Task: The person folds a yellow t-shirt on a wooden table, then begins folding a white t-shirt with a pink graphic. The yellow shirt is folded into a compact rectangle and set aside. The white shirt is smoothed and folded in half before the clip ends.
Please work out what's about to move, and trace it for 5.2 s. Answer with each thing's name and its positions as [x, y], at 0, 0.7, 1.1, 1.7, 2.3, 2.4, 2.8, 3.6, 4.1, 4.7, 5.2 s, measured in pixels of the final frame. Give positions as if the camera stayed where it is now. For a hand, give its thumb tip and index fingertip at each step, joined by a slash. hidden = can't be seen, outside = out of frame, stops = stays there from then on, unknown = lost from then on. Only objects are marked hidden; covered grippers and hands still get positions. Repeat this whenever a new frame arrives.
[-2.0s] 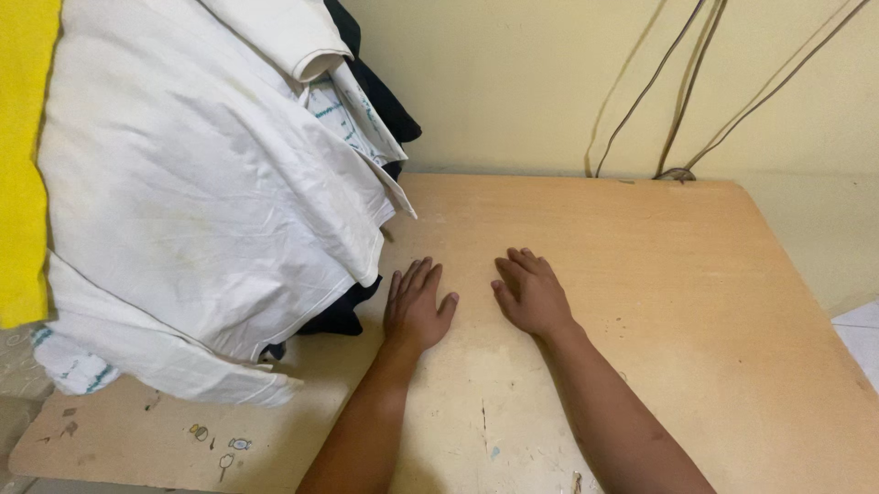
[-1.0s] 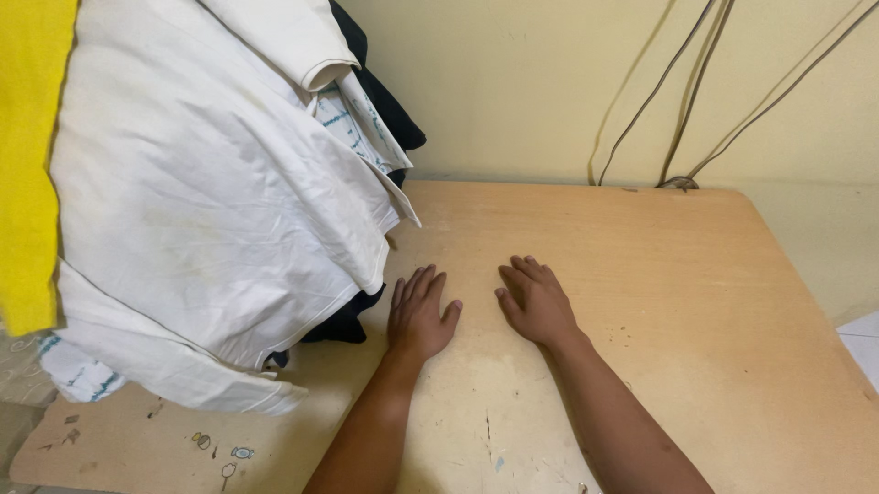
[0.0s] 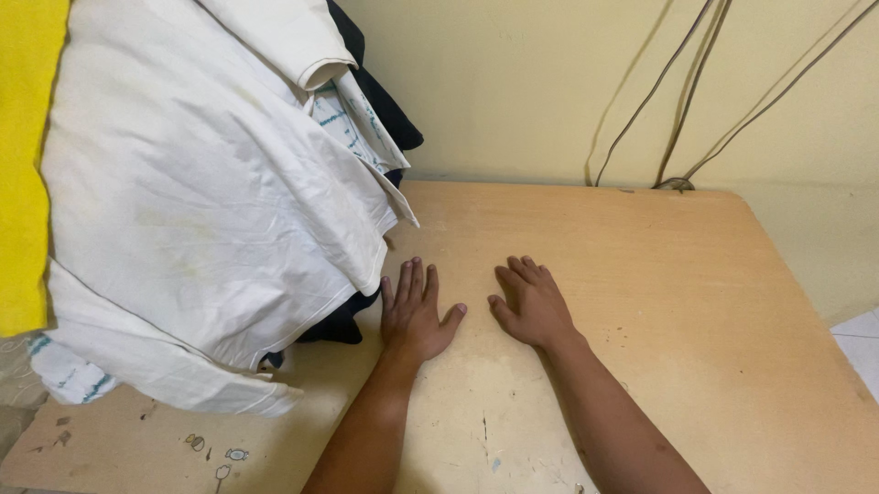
yellow t-shirt with black trim: [22, 158] [22, 158] [22, 158] [22, 158] [22, 158] [22, 158] [66, 85] [12, 142] [227, 235] [240, 206] [357, 276]
left hand: [464, 307]/[429, 264] [457, 300]/[432, 264] [455, 300]/[431, 266] [448, 319]/[428, 280] [307, 357]/[313, 293] [117, 244]/[98, 223] outside outside outside [376, 102]/[383, 69] [402, 217]/[393, 157]
right hand: [494, 298]/[503, 267] [493, 301]/[503, 265] [491, 301]/[502, 267] [495, 294]/[502, 276] [418, 262]/[416, 246] [357, 252]/[352, 233] [240, 269]/[241, 253] [150, 212]/[149, 131] [128, 177]/[173, 27] [397, 178]/[393, 145] [520, 178]/[506, 183]

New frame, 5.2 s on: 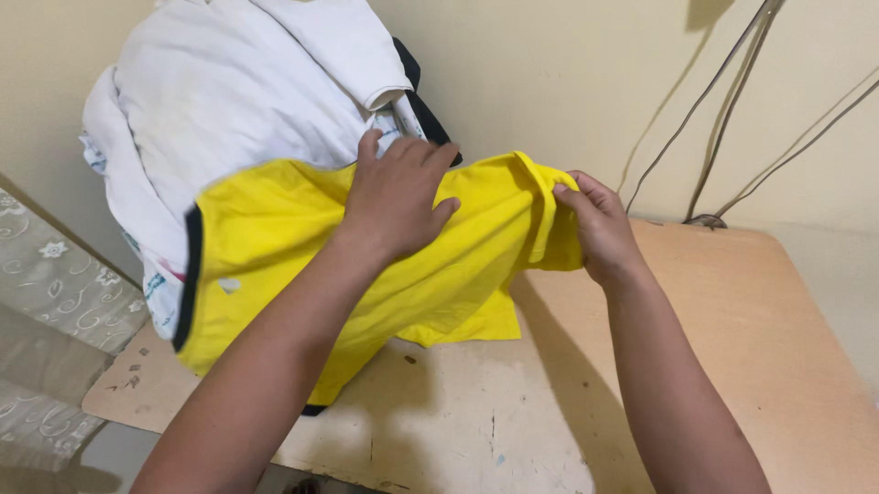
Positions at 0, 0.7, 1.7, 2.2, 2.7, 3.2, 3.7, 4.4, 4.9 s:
yellow t-shirt with black trim: [398, 274] [490, 288] [493, 272] [513, 253] [511, 248] [519, 270] [532, 264] stops
left hand: [453, 206]/[451, 155] [481, 265]/[466, 248] [515, 310]/[501, 291] [510, 287]/[510, 261] [534, 305]/[523, 302] [526, 347]/[498, 349] [529, 304]/[517, 273] [528, 319]/[514, 280] [531, 324]/[528, 298]
right hand: [559, 184]/[546, 188] [611, 232]/[603, 220] [556, 280]/[560, 262] [555, 265]/[563, 245] [556, 267]/[566, 238] [574, 266]/[586, 244] [564, 270]/[594, 249] [565, 282]/[601, 237] [543, 287]/[589, 247]

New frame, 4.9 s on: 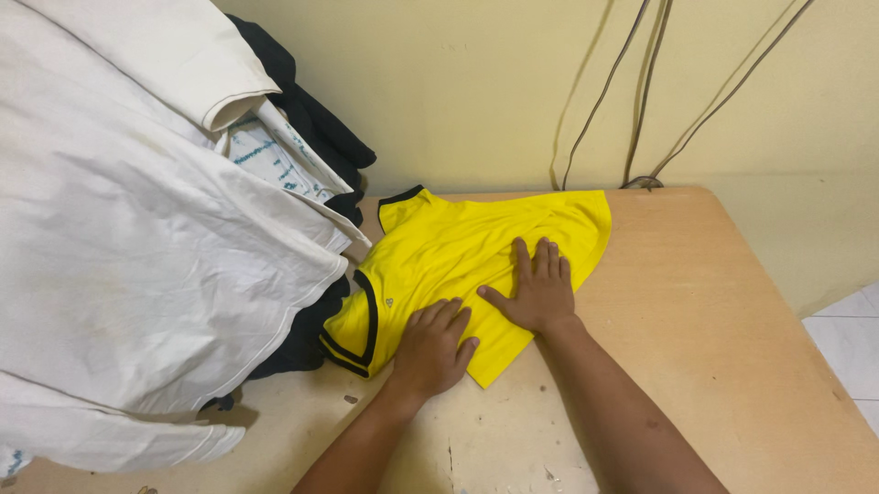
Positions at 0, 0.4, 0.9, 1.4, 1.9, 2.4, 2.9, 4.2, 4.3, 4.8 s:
yellow t-shirt with black trim: [474, 268] [492, 268] [499, 258] [510, 261] [518, 266] [513, 269] [525, 287] [531, 298] [536, 299] [543, 293]
left hand: [471, 339]/[464, 311] [443, 312]/[436, 297] [426, 299]/[425, 277] [400, 278]/[388, 274] [444, 306]/[443, 293] [454, 365]/[449, 336] [480, 412]/[467, 386] [479, 289]/[460, 241] [480, 303]/[463, 257] [484, 358]/[471, 298]
right hand: [481, 292]/[521, 240] [525, 306]/[552, 240] [490, 302]/[523, 256] [545, 318]/[561, 259] [536, 290]/[552, 246] [518, 301]/[537, 246] [543, 338]/[557, 275] [581, 277]/[603, 236] [575, 294]/[593, 251] [563, 326]/[577, 276]

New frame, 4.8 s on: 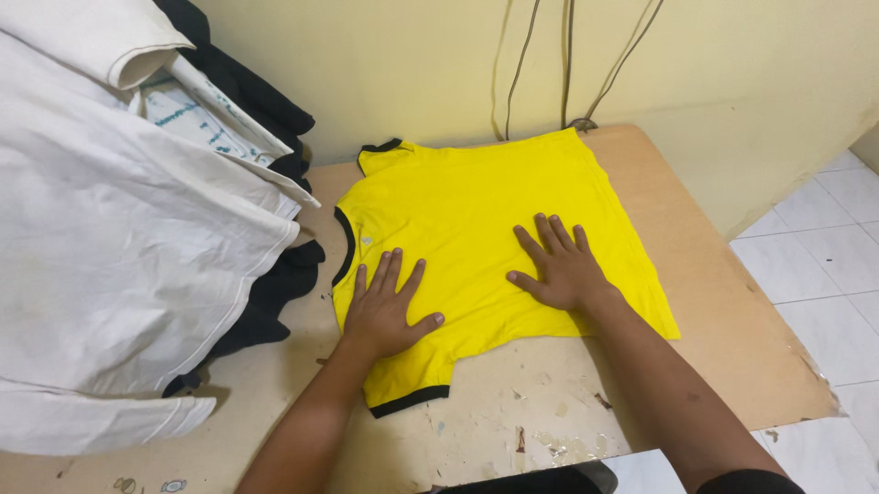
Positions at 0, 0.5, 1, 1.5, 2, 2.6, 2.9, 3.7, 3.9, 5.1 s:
left hand: [439, 319]/[420, 262] [403, 356]/[395, 338] [384, 430]/[383, 408] [392, 391]/[385, 369] [368, 349]/[358, 327] [385, 382]/[391, 356] [378, 377]/[385, 360] [375, 363]/[365, 355] [375, 361]/[365, 345] [370, 313]/[358, 309]
right hand: [512, 277]/[521, 227] [479, 326]/[472, 283] [439, 423]/[422, 376] [434, 384]/[426, 365] [425, 336]/[422, 310] [444, 367]/[432, 337] [502, 359]/[494, 340] [633, 303]/[629, 284] [638, 297]/[634, 265] [579, 285]/[584, 276]

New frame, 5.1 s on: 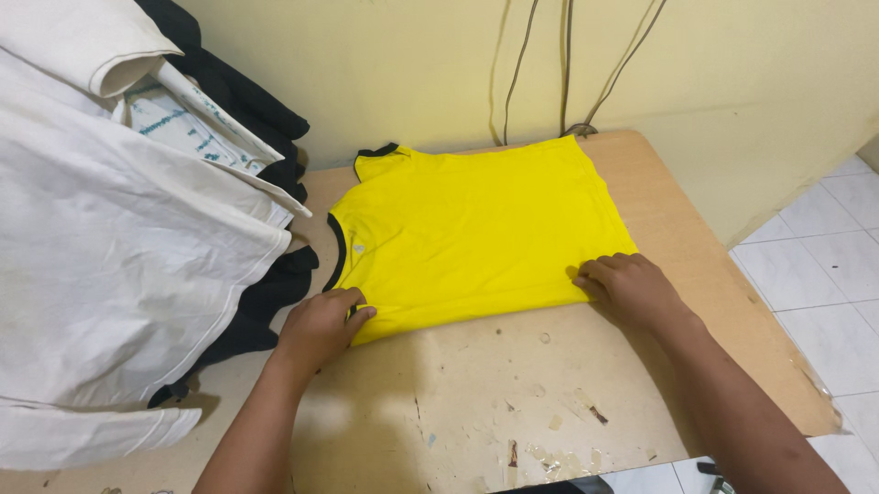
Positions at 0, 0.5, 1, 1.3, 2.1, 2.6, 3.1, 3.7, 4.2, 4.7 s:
yellow t-shirt with black trim: [478, 236] [480, 234] [482, 232] [481, 233] [485, 236] [490, 237] [487, 226] stops
left hand: [372, 312]/[359, 307] [394, 310]/[390, 293] [467, 348]/[452, 298] [434, 302]/[407, 259] [408, 289]/[395, 246] [379, 324]/[397, 301] [369, 294]/[370, 279] [364, 284]/[344, 260] [445, 262]/[430, 232] [448, 273]/[426, 230]
right hand: [581, 285]/[585, 276] [579, 276]/[582, 257] [518, 317]/[512, 280] [531, 271]/[539, 227] [539, 269]/[550, 232] [577, 317]/[573, 299] [603, 294]/[595, 272] [617, 273]/[618, 262] [521, 268]/[525, 241] [533, 265]/[550, 222]

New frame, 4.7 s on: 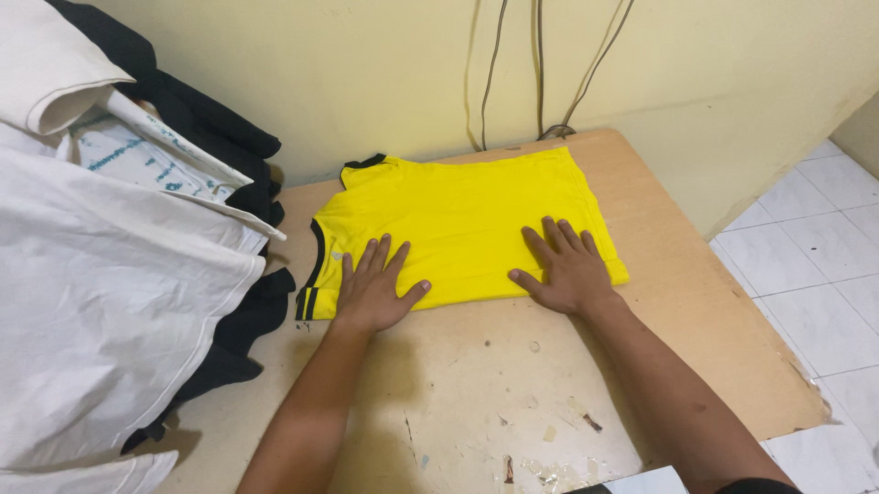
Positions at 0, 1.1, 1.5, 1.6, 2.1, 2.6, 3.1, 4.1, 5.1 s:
yellow t-shirt with black trim: [464, 231] [456, 247] [461, 247] [463, 247] [463, 249] [457, 247] [460, 244] [451, 248] [448, 275]
left hand: [427, 286]/[403, 243] [370, 303]/[343, 260] [380, 340]/[381, 321] [372, 344]/[383, 323] [352, 328]/[360, 310] [342, 307]/[322, 302] [408, 282]/[394, 258] [375, 292]/[354, 242] [368, 285]/[343, 256]
right hand: [513, 273]/[528, 228] [549, 274]/[566, 229] [541, 312]/[535, 288] [540, 310]/[534, 291] [550, 303]/[548, 277] [577, 271]/[577, 260] [517, 264]/[523, 230] [533, 264]/[545, 220] [522, 271]/[529, 234]

